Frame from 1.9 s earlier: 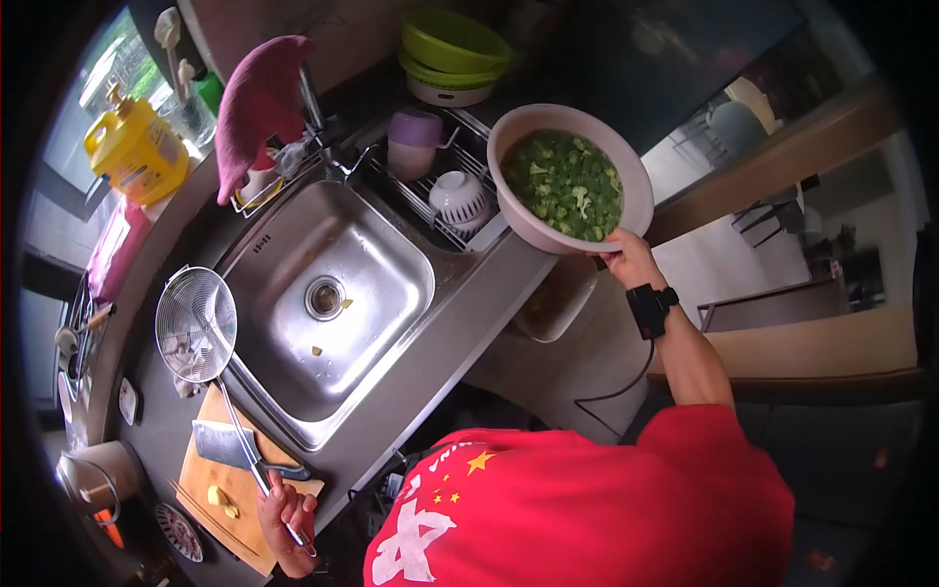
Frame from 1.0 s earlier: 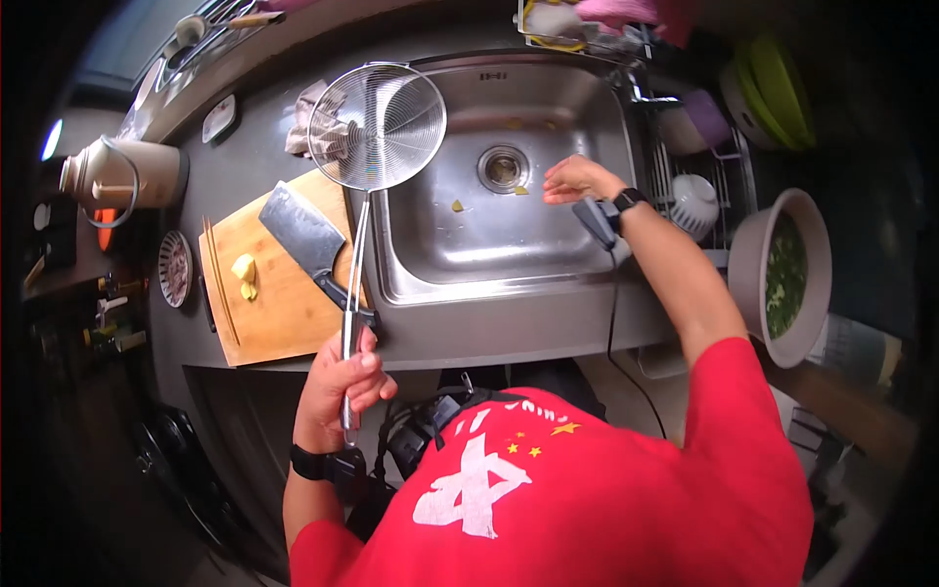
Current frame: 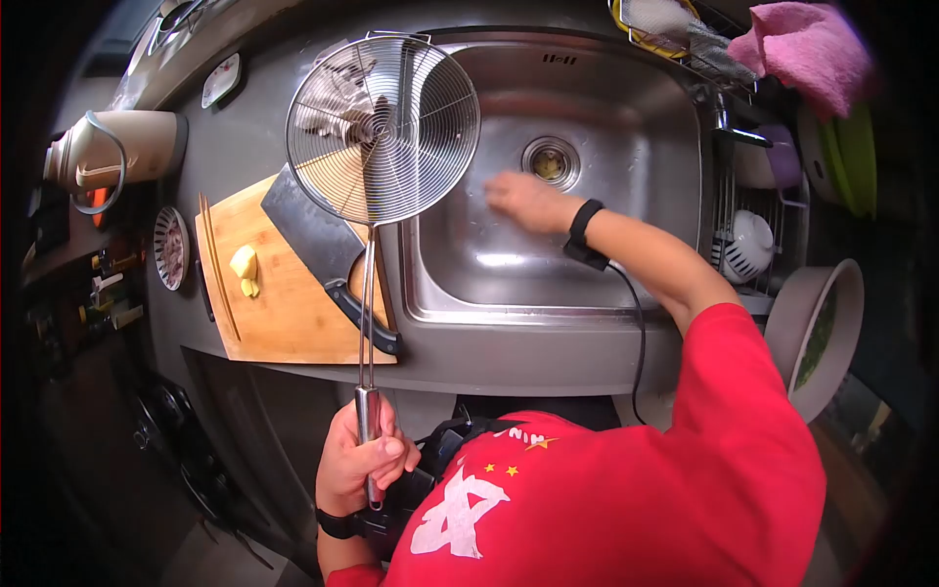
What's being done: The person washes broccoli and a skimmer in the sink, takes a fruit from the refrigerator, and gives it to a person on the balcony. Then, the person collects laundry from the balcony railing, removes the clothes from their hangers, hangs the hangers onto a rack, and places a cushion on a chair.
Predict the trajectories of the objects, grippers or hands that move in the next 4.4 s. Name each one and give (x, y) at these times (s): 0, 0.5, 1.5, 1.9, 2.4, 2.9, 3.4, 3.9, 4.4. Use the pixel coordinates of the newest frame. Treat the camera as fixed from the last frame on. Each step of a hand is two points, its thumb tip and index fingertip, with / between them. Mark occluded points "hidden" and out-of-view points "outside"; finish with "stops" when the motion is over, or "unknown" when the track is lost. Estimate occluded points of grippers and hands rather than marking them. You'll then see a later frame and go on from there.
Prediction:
wire skimmer: (380, 158) (385, 162) (596, 210) (668, 257) (683, 276) (590, 230) (468, 194) (522, 212) (602, 224)
metal sink drain strainer: (549, 163) (548, 162) (718, 346) (740, 426) (723, 411) (721, 311) (553, 164) stops
left hand: (397, 439)/(383, 428) (397, 437)/(380, 427) (439, 461)/(431, 434) (475, 466)/(465, 441) (482, 475)/(474, 448) (449, 456)/(440, 438) (439, 451)/(423, 437) (478, 390)/(460, 389) (551, 342)/(526, 352)
right hand: (512, 199)/(504, 195) (560, 181)/(556, 179) (714, 384)/(723, 373) (734, 441)/(729, 441) (719, 422)/(718, 421) (750, 336)/(733, 330) (571, 186)/(561, 182) (742, 146)/(746, 122) (682, 161)/(695, 144)

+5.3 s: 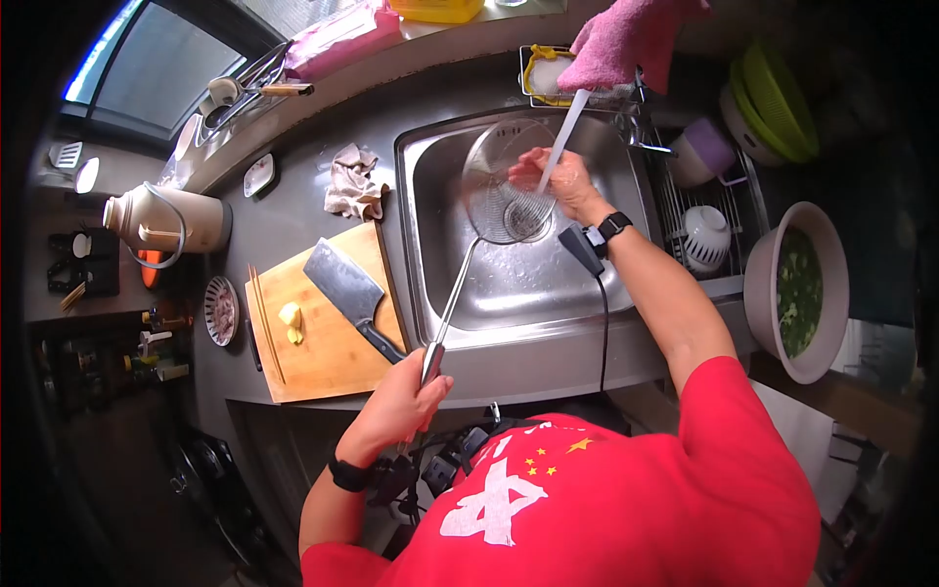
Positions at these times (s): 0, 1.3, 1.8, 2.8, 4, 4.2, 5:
wire skimmer: (502, 198) (560, 218) (529, 247) (514, 222) (302, 250) (275, 284) (276, 294)
pale pink basin of broccoli: (797, 292) (797, 292) (797, 292) (793, 290) (586, 223) (562, 207) (533, 215)
left hand: (451, 377)/(432, 382) (489, 349)/(469, 353) (464, 373)/(453, 377) (454, 333)/(440, 323) (335, 401)/(334, 408) (322, 420)/(322, 425) (316, 416)/(318, 419)
right hand: (530, 153)/(525, 159) (704, 219)/(702, 220) (747, 190)/(746, 183) (798, 363)/(800, 355) (645, 297)/(643, 275) (611, 268)/(612, 254) (510, 234)/(509, 222)

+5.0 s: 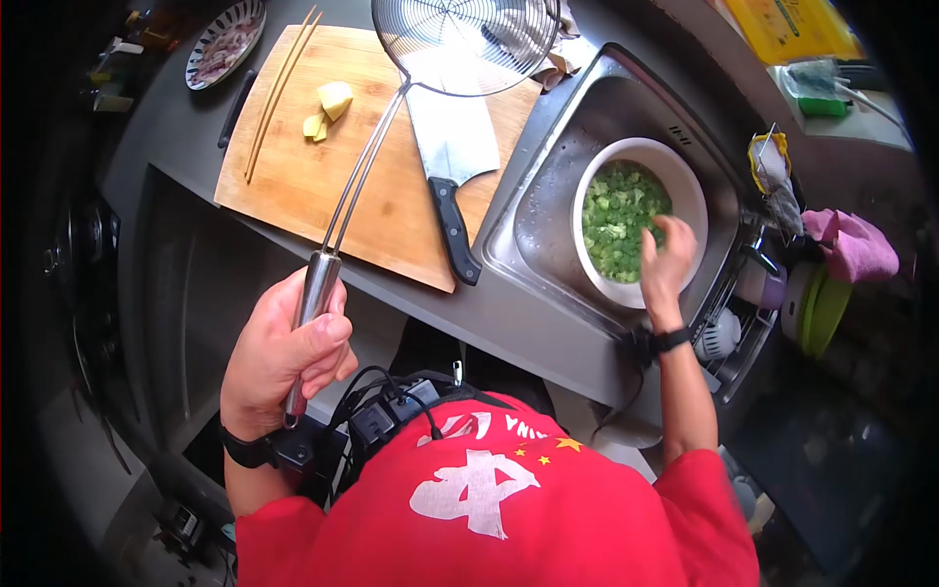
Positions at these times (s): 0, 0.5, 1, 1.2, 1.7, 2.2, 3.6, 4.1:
wire skimmer: (448, 44) (373, 36) (341, 57) (350, 50) (378, 55) (359, 73) (383, 58) (419, 47)
left hand: (348, 312)/(330, 310) (291, 312)/(284, 309) (281, 321)/(276, 320) (282, 327)/(275, 321) (295, 341)/(288, 331) (292, 361)/(283, 351) (298, 328)/(291, 318) (320, 331)/(308, 319)
right hand: (651, 228)/(661, 220) (556, 142)/(555, 139) (559, 137)/(558, 140) (539, 175)/(538, 176) (554, 192)/(553, 191) (556, 157)/(554, 151) (537, 169)/(532, 171) (535, 173)/(532, 173)

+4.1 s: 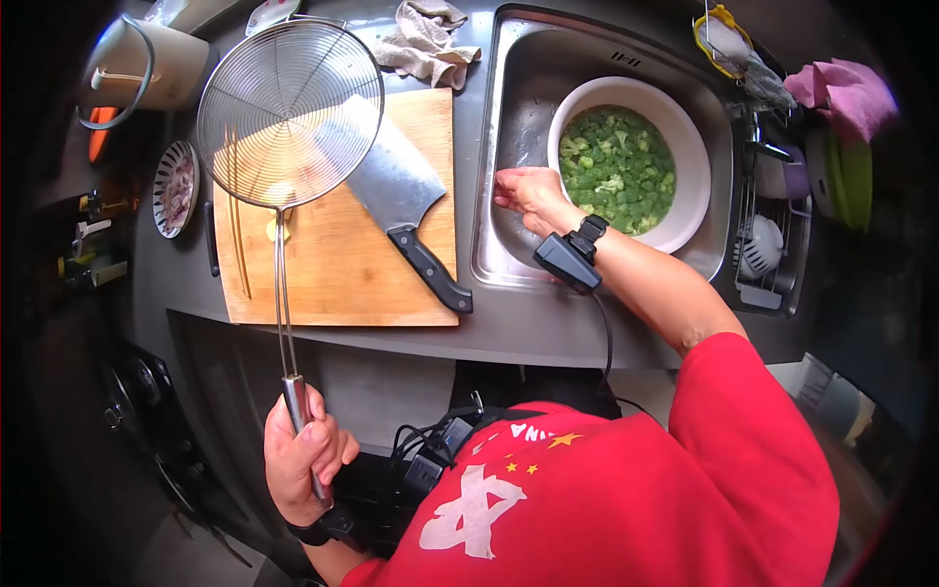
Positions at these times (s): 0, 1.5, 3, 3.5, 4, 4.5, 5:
wire skimmer: (289, 139) (173, 367) (611, 115) (605, 96) (604, 98) (603, 100) (620, 111)
left hand: (319, 418)/(314, 409) (279, 483)/(284, 480) (528, 426)/(503, 421) (573, 384)/(550, 383) unknown
right hand: (496, 172)/(493, 173) (166, 163)/(159, 162) (642, 189)/(677, 156) (646, 176)/(638, 154) (635, 229)/(623, 187) (601, 183)/(599, 125) (640, 239)/(629, 188)

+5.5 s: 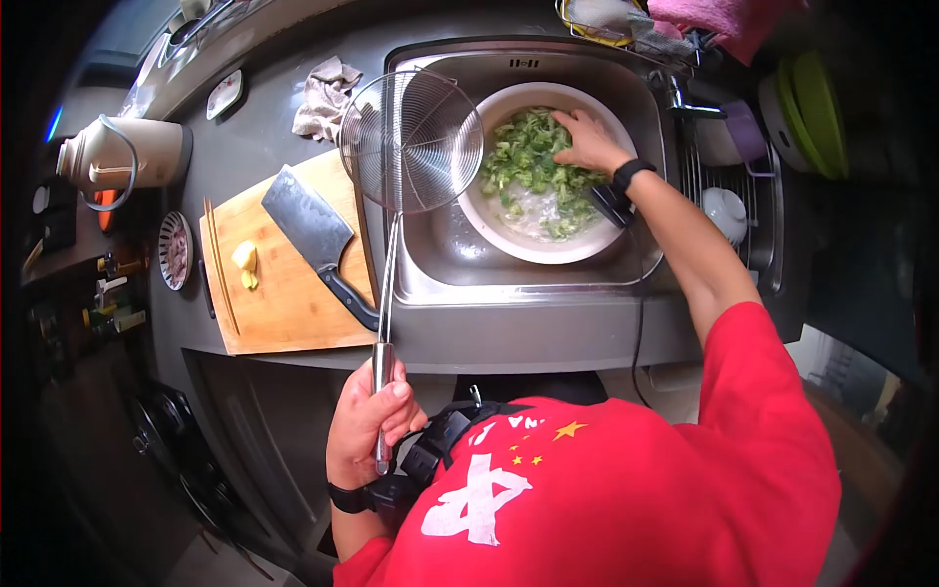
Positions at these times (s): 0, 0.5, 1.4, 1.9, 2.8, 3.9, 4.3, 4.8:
wire skimmer: (409, 164) (405, 162) (390, 151) (397, 152) (428, 156) (496, 172) (508, 182) (502, 177)
left hand: (407, 376)/(402, 377) (408, 371)/(405, 373) (389, 369)/(384, 369) (393, 372)/(388, 372) (415, 366)/(410, 367) (459, 337)/(443, 347) (470, 312)/(448, 322) (451, 298)/(450, 307)
right hand: (553, 156)/(551, 113) (546, 204)/(533, 187) (473, 280)/(458, 254) (520, 176)/(514, 139) (561, 232)/(549, 180) (590, 160)/(595, 161) (605, 130)/(598, 137) (588, 141)/(590, 151)

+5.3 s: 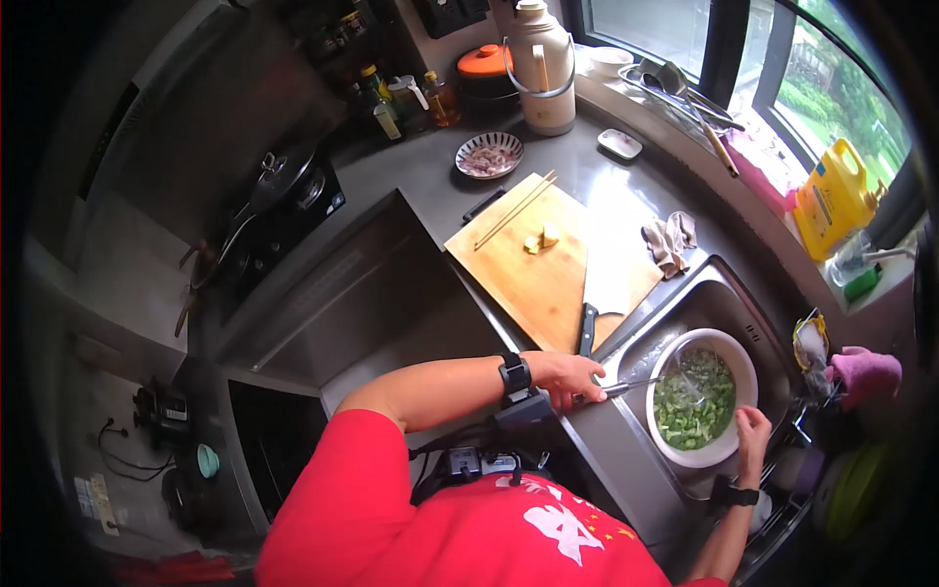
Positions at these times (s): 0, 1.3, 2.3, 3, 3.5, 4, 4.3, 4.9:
green plastic colander: (857, 492) (856, 483) (778, 453) (676, 228) (588, 186) (509, 159) (501, 162) (478, 155)
striped bowl of raw meat: (489, 156) (489, 156) (489, 156) (489, 156) (481, 153) (444, 159) (438, 158) (429, 163)
left hand: (606, 396)/(601, 377) (477, 303)/(490, 305) (395, 232)/(404, 237) (462, 174)/(459, 176) (458, 158)/(465, 155) (419, 158)/(429, 158) (414, 156)/(424, 155) (416, 167)/(427, 160)
right hand: (741, 407)/(739, 406) (849, 503)/(858, 500) (743, 494)/(743, 487) (644, 270)/(647, 274) (535, 217)/(543, 220) (474, 177)/(476, 177) stops

